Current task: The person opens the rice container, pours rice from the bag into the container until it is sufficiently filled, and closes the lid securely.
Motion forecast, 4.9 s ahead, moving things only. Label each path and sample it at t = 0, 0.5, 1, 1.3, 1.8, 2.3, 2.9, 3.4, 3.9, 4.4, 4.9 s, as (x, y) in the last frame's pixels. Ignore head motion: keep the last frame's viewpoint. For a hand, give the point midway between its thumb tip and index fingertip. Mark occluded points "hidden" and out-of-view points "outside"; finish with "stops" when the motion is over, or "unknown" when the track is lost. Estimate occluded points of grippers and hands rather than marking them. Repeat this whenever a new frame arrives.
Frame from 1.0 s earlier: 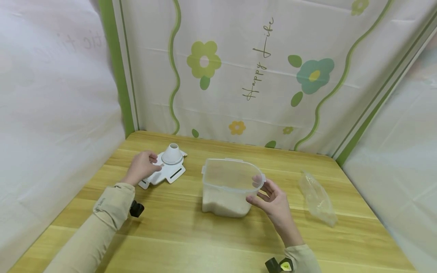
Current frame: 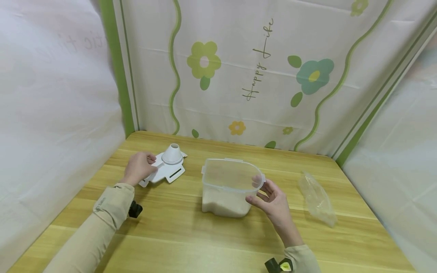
white container lid with spout: (167, 165) (167, 165) (170, 163) (171, 160) (177, 150) (190, 143) (205, 143) (218, 151) (227, 157) (231, 160) (234, 166)
clear plastic rice container: (229, 190) (229, 189) (229, 190) (229, 189) (229, 189) (229, 189) (229, 190) (229, 191) (228, 194) (228, 196) (227, 199)
left hand: (154, 165) (154, 165) (158, 162) (160, 159) (164, 149) (173, 141) (187, 142) (200, 148) (211, 154) (215, 157) (220, 161)

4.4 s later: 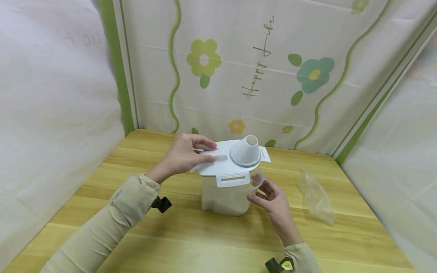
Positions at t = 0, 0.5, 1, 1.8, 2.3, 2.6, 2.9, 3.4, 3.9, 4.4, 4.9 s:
white container lid with spout: (231, 159) (234, 164) (235, 168) stops
left hand: (215, 155) (220, 160) (223, 163) (223, 161) (223, 162) (223, 162) (224, 162) (224, 162) (203, 147) (195, 158) (199, 164)
right hand: (252, 188) (252, 188) (252, 189) (253, 189) (253, 189) (253, 189) (253, 189) (254, 189) (259, 184) (259, 175) (258, 179)

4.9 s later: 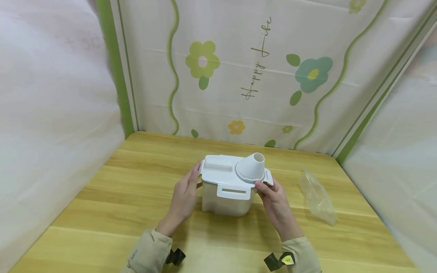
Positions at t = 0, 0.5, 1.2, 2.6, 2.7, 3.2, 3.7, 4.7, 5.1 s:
left hand: (198, 166) (198, 168) (198, 168) (199, 168) (199, 168) (199, 168) (200, 168) (200, 168) (208, 161)
right hand: (257, 180) (257, 181) (257, 182) (257, 181) (257, 181) (257, 181) (257, 181) (257, 181) (265, 176)

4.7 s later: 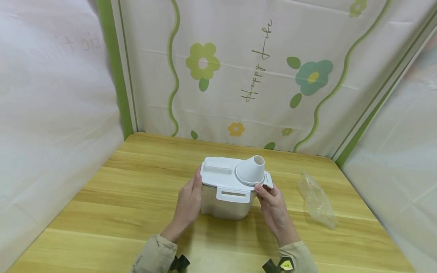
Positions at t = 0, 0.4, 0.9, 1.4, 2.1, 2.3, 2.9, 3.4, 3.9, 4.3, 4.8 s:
left hand: (200, 171) (207, 163) (216, 167) (216, 168) stops
right hand: (257, 184) (265, 178) stops

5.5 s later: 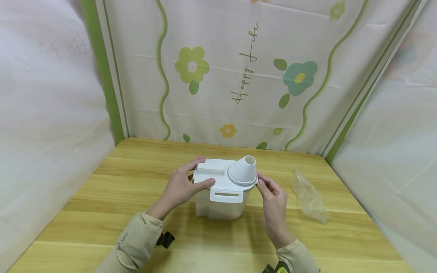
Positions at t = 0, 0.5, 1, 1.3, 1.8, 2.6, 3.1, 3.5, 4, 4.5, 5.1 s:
left hand: (209, 171) (209, 172) (209, 172) (209, 172) (209, 172) (207, 169) (197, 162) (196, 162) (195, 161) (193, 164) (192, 170)

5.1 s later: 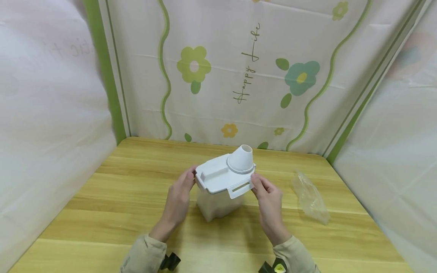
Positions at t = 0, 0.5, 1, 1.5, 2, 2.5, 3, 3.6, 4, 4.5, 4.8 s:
clear plastic rice container: (220, 203) (220, 204) (220, 206) (225, 207) (228, 207) stops
left hand: (194, 170) (195, 172) (197, 178) (205, 188) (211, 192) (213, 192) (212, 192) (200, 180) (205, 168) (212, 170) (213, 170)
right hand: (252, 176) (244, 180) (242, 180) (244, 179) (245, 178) (246, 177) (244, 178) (244, 181) stops

